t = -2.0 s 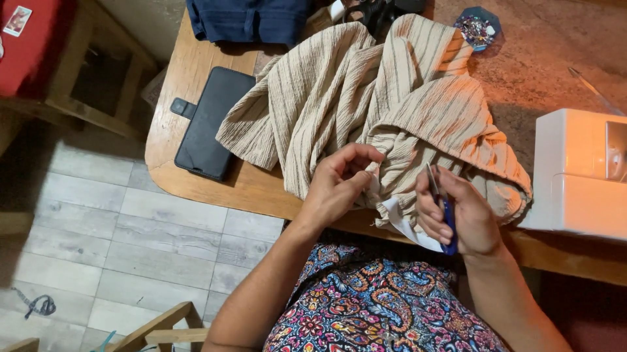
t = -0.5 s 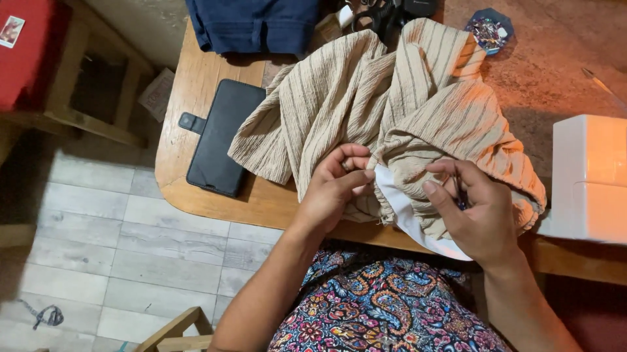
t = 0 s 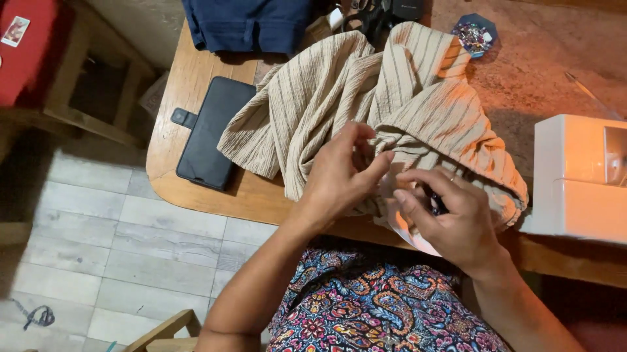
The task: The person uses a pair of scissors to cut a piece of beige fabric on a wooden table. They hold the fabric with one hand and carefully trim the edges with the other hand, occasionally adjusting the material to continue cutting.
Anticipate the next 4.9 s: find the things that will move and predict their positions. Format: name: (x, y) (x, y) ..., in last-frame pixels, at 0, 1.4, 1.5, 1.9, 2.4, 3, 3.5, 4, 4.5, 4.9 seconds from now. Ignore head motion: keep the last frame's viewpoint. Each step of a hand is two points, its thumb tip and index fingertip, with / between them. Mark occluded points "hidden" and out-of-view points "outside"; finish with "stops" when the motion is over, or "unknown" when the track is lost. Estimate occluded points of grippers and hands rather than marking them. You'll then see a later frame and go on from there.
blue-handled thread snips: (435, 200) (468, 217) (448, 218) (411, 234) (397, 245) (393, 242) (391, 242) (411, 240) (394, 243) (392, 238)
left hand: (390, 153)/(376, 141) (366, 174)/(340, 171) (387, 202)/(378, 194) (366, 202)/(362, 196) (366, 205)/(362, 207) (365, 208)/(361, 210) (367, 210)/(363, 211) (353, 208)/(352, 212) (357, 211)/(356, 215) (365, 216)/(351, 217)
right hand: (401, 195)/(402, 177) (434, 214)/(424, 195) (423, 217)/(404, 201) (412, 202)/(379, 222) (386, 216)/(369, 236) (383, 213)/(390, 245) (382, 213)/(390, 244) (402, 205)/(393, 219) (380, 211)/(369, 231) (379, 208)/(365, 226)

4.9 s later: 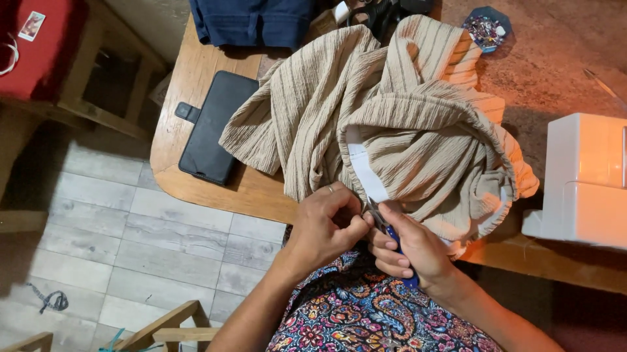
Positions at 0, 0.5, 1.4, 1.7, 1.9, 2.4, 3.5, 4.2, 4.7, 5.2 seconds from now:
blue-handled thread snips: (394, 239) (406, 231) (408, 233) (387, 243) (388, 242) (387, 240) (385, 243) (391, 242) (386, 242) (395, 237)
left hand: (366, 215)/(351, 216) (356, 219)/(351, 220) (354, 197)/(352, 199) (355, 204)/(352, 208) (353, 204)/(352, 210) (360, 208)/(355, 213) (356, 208)/(352, 214) stops
right hand: (381, 208)/(367, 225) (398, 195)/(383, 210) (402, 196)/(378, 214) (378, 212)/(361, 234) (376, 212)/(364, 231) (375, 209)/(368, 228) (375, 213)/(368, 218) (376, 212)/(367, 232) (375, 210)/(379, 230) (382, 204)/(370, 223)

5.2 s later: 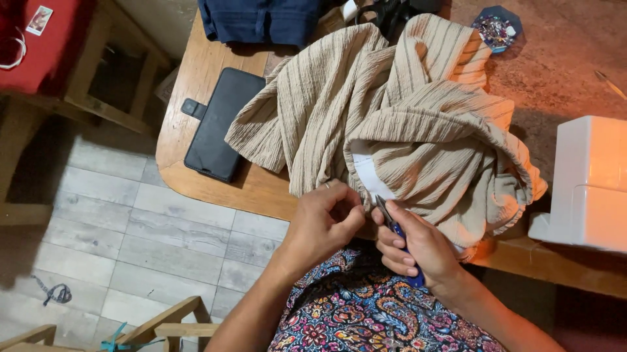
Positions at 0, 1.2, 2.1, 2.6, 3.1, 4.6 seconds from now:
blue-handled thread snips: (400, 237) (389, 239) stops
left hand: (359, 207)/(358, 214) (357, 201)/(355, 204) (359, 200)/(356, 202) (364, 201)/(363, 201) (357, 207)/(355, 208) (354, 210)/(351, 215)
right hand: (388, 203)/(375, 222) (375, 208)/(387, 247) (376, 205)/(385, 242) (377, 205)/(361, 225) (375, 207)/(386, 243) (373, 206)/(370, 225)

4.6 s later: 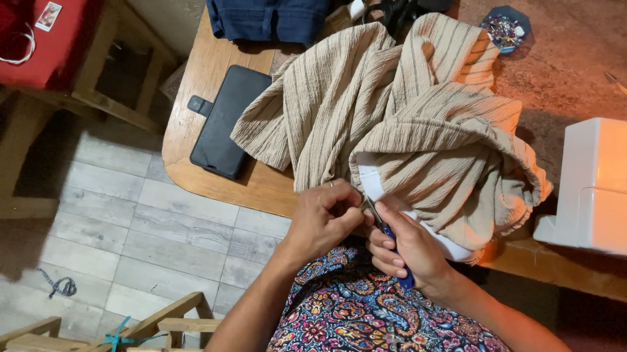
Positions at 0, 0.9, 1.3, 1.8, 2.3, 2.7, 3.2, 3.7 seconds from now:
blue-handled thread snips: (390, 238) (392, 239) (392, 238) (396, 241) (401, 238) (397, 227) (389, 235) (388, 235)
left hand: (357, 210)/(354, 214) (354, 215)/(354, 218) (354, 220)/(354, 223) (358, 208)/(347, 209) (357, 187)/(350, 191) (349, 199)/(352, 202) (352, 198)/(354, 203) (357, 202)/(358, 210)
right hand: (377, 206)/(372, 225) (380, 205)/(371, 224) (382, 204)/(371, 223) (382, 209)/(372, 230) (390, 206)/(376, 229) (386, 191)/(368, 211) (377, 198)/(360, 221) (376, 198)/(360, 219)

